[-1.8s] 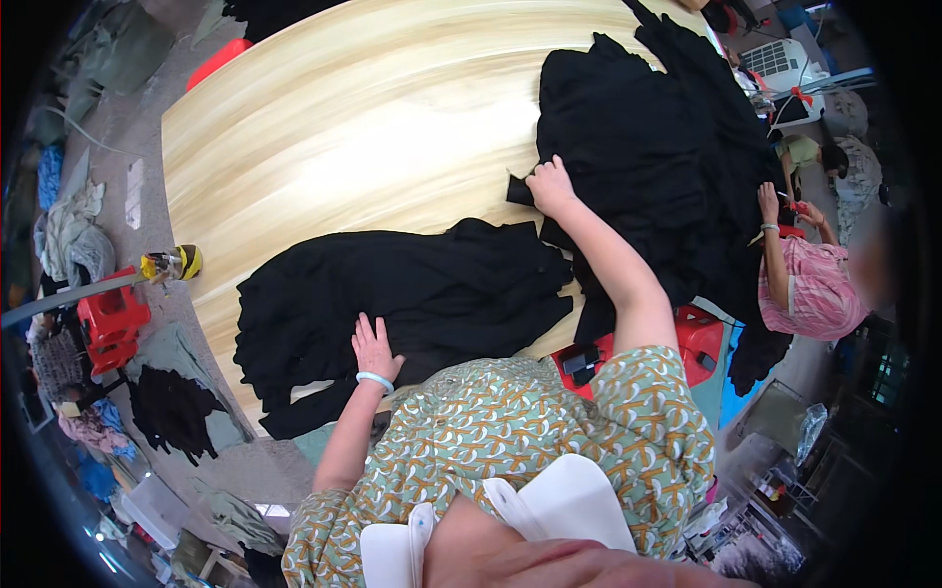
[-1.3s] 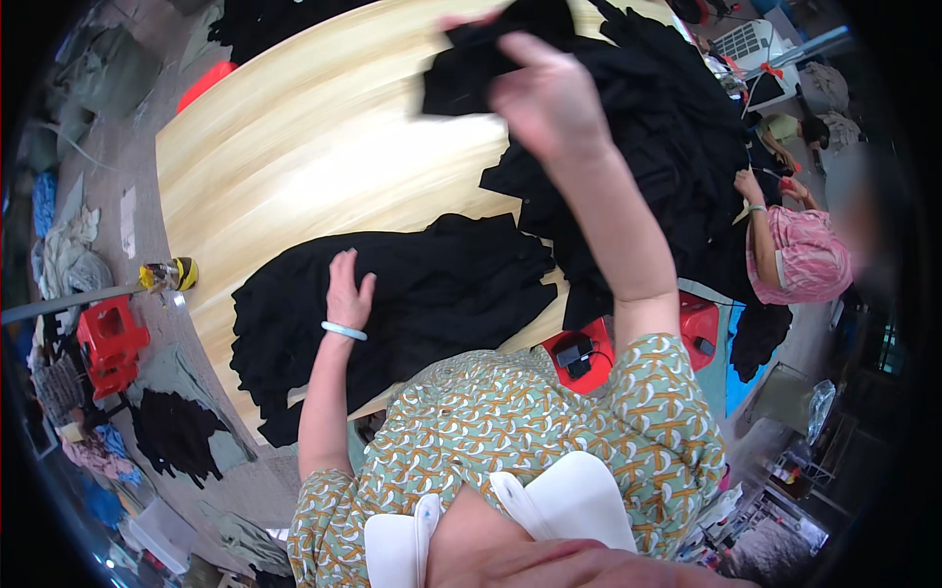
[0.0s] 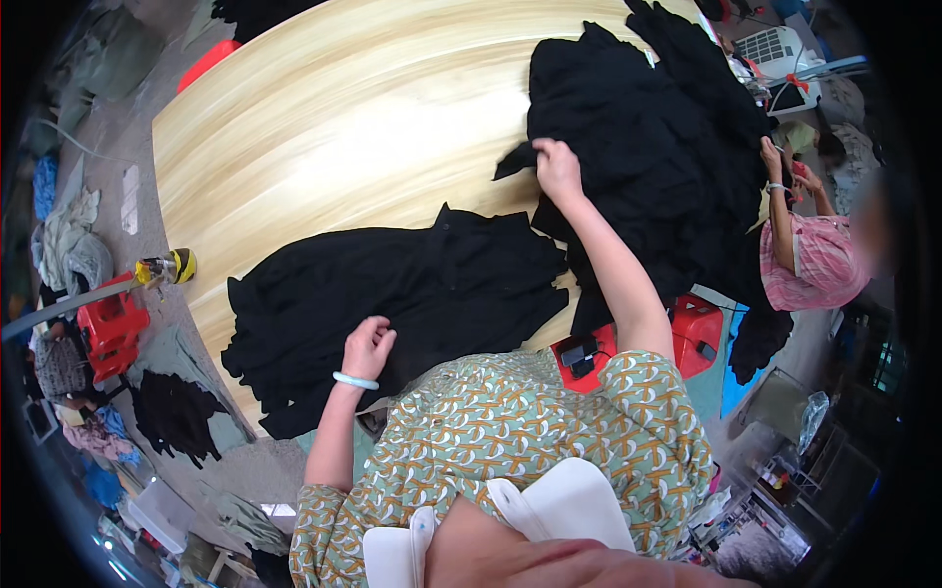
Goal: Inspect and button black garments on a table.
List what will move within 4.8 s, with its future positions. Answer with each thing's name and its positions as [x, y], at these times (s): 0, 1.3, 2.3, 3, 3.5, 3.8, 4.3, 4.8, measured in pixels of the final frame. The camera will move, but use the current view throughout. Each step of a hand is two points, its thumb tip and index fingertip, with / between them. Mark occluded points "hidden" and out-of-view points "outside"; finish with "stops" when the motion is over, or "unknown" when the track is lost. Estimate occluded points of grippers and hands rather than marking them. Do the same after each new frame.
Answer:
black buttoned garment: [618, 162] [338, 289] [365, 306] [364, 303] [363, 302] [361, 306] [360, 310] [365, 303]
left hand: [392, 335]/[387, 324] [296, 426]/[276, 411] [396, 304]/[384, 303] [400, 303]/[400, 308] [401, 310]/[396, 312] [396, 316]/[391, 318] [387, 331]/[390, 324] [396, 309]/[385, 302]
right hand: [541, 151]/[541, 146] [455, 104]/[438, 115] [401, 330]/[401, 318] [412, 311]/[409, 304] [410, 310]/[410, 307] [403, 311]/[409, 311] [399, 321]/[397, 315] [420, 322]/[421, 312]

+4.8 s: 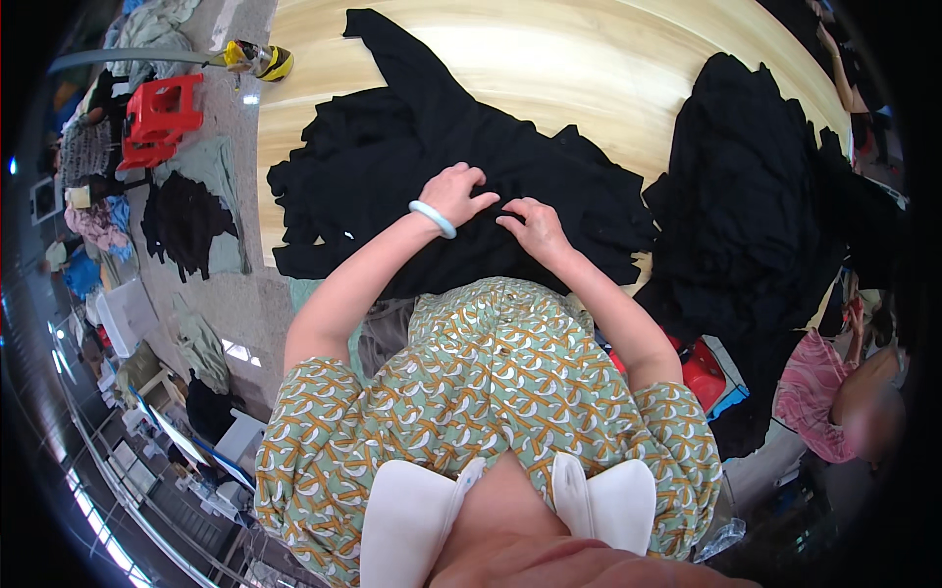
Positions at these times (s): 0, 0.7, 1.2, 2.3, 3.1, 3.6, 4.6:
left hand: [486, 196]/[477, 184] [495, 187]/[491, 187] [496, 194]/[493, 196] [473, 206]/[476, 198] [506, 167]/[500, 169] [517, 177]/[505, 181] [507, 198]/[503, 196]
right hand: [502, 220]/[507, 212] [511, 204]/[507, 196] [508, 204]/[512, 198] [500, 214]/[502, 201] [525, 197]/[521, 190] [523, 195]/[525, 187] [529, 203]/[529, 197]

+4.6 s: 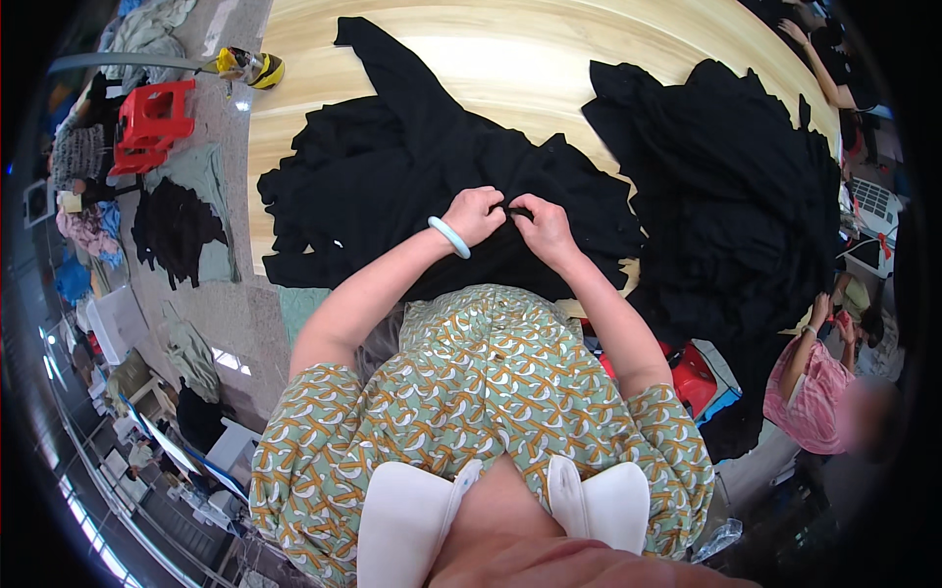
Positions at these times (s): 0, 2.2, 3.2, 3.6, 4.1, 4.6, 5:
black buttoned garment: [447, 182] [744, 368] hidden hidden hidden hidden hidden
black buttoned garment: [704, 147] [309, 130] [494, 194] [489, 189] [484, 194] [455, 193] [455, 193]
left hand: [496, 206]/[492, 204] [242, 121]/[258, 113] [476, 215]/[469, 184] [474, 191]/[466, 184] [431, 214]/[419, 229] [443, 190]/[431, 203] [497, 171]/[485, 175]

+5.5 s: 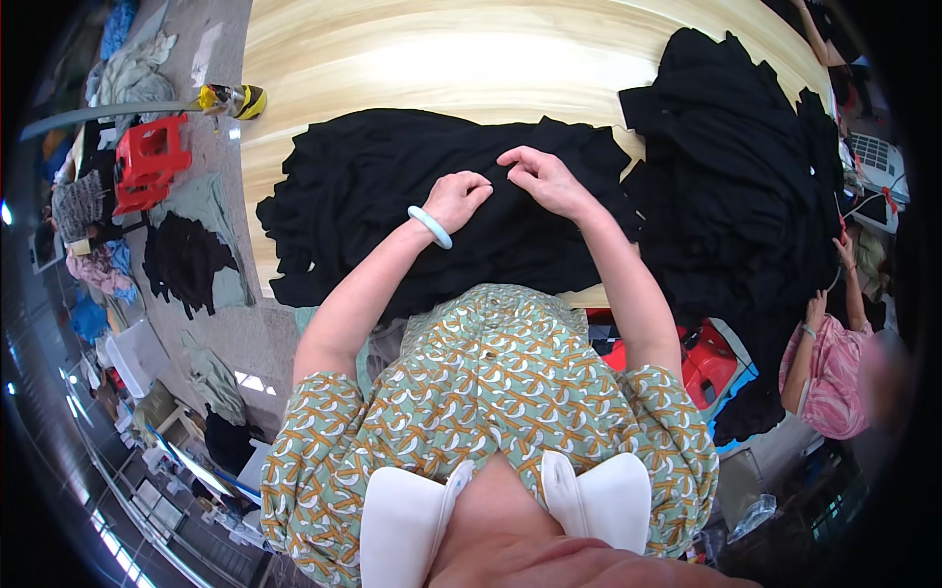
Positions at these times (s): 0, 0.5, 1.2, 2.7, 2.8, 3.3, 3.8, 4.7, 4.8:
left hand: [486, 188]/[486, 187] [464, 144]/[481, 164] [458, 151]/[469, 173] [466, 192]/[452, 211] [472, 204]/[454, 217] [477, 179]/[469, 190] [474, 183]/[471, 193] [475, 188]/[467, 193] [475, 193]/[468, 195]
right hand: [510, 175]/[502, 165] [459, 157]/[457, 144] [486, 138]/[489, 138] [492, 228]/[492, 222] [496, 225]/[492, 221] [497, 198]/[492, 191] [488, 195]/[487, 187] stops

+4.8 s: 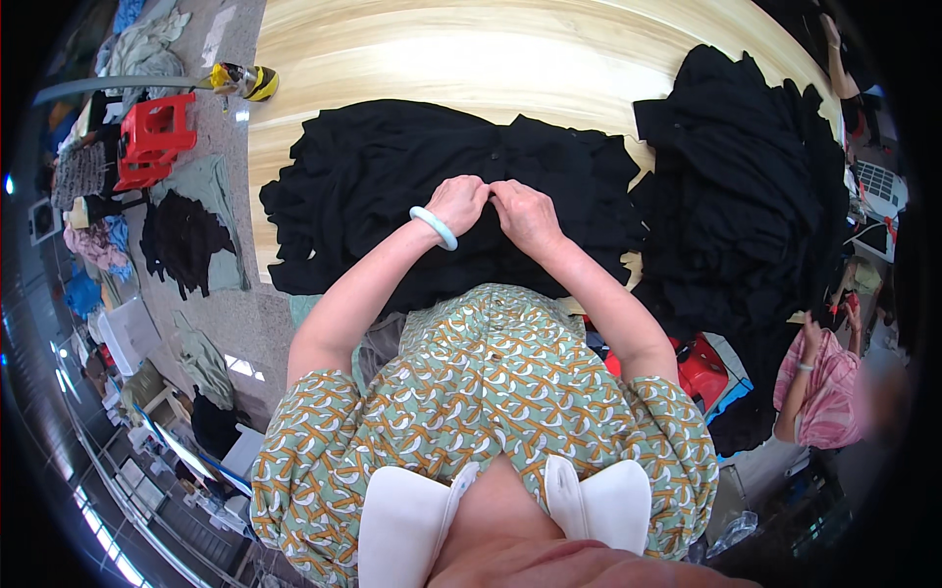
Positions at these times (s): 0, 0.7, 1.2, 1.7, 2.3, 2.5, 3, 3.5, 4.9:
left hand: [485, 190]/[477, 193] [471, 185]/[471, 180] [460, 233]/[454, 225] [493, 188]/[487, 195] [499, 185]/[495, 188] [501, 185]/[496, 189] [498, 181]/[495, 176] [465, 231]/[464, 221] [480, 197]/[465, 203]
right hand: [497, 200]/[495, 192] [492, 190]/[489, 180] [500, 229]/[502, 221] [521, 213]/[516, 211] [516, 196]/[513, 186] [517, 192]/[514, 183] [517, 183]/[515, 177] [497, 233]/[499, 220] [556, 195]/[554, 191]

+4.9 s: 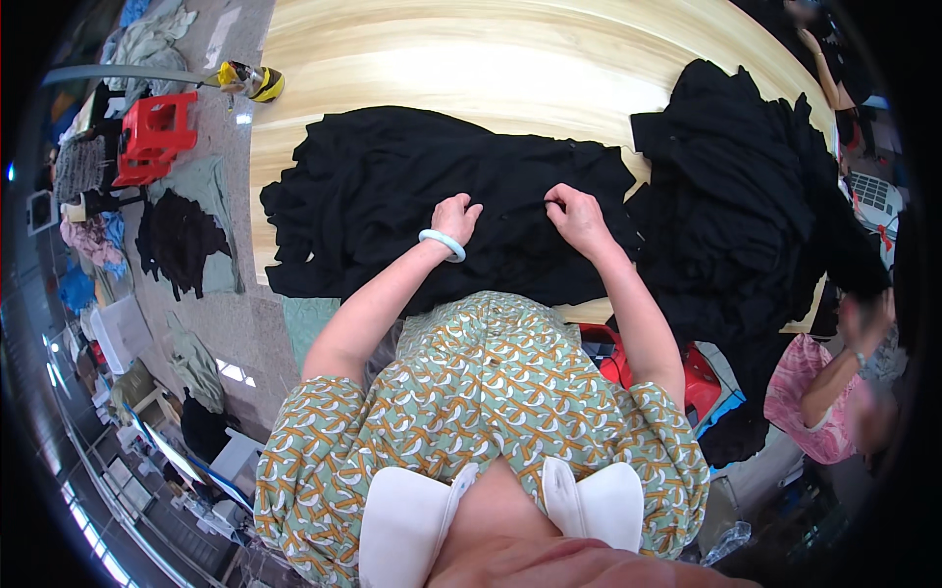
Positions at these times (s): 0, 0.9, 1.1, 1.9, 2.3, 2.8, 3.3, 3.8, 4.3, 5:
black buttoned garment: [449, 200] [448, 198] [449, 198] [449, 200] [448, 202] [452, 223] [462, 207] [464, 201] [474, 173] [448, 189]
left hand: [479, 205]/[464, 211] [509, 182]/[493, 192] [510, 193]/[496, 193] [500, 208]/[501, 198] [500, 244]/[499, 205] [395, 300]/[399, 278] outside [465, 176]/[458, 159] [458, 161]/[461, 153] [334, 203]/[345, 183]
right hand: [553, 203]/[552, 200] [523, 196]/[523, 186] [523, 197]/[523, 189] [522, 210]/[521, 199] [521, 247]/[517, 238] [610, 202]/[609, 186] [587, 201]/[592, 181] [574, 156]/[577, 135] [616, 111]/[608, 109] [535, 214]/[538, 209]

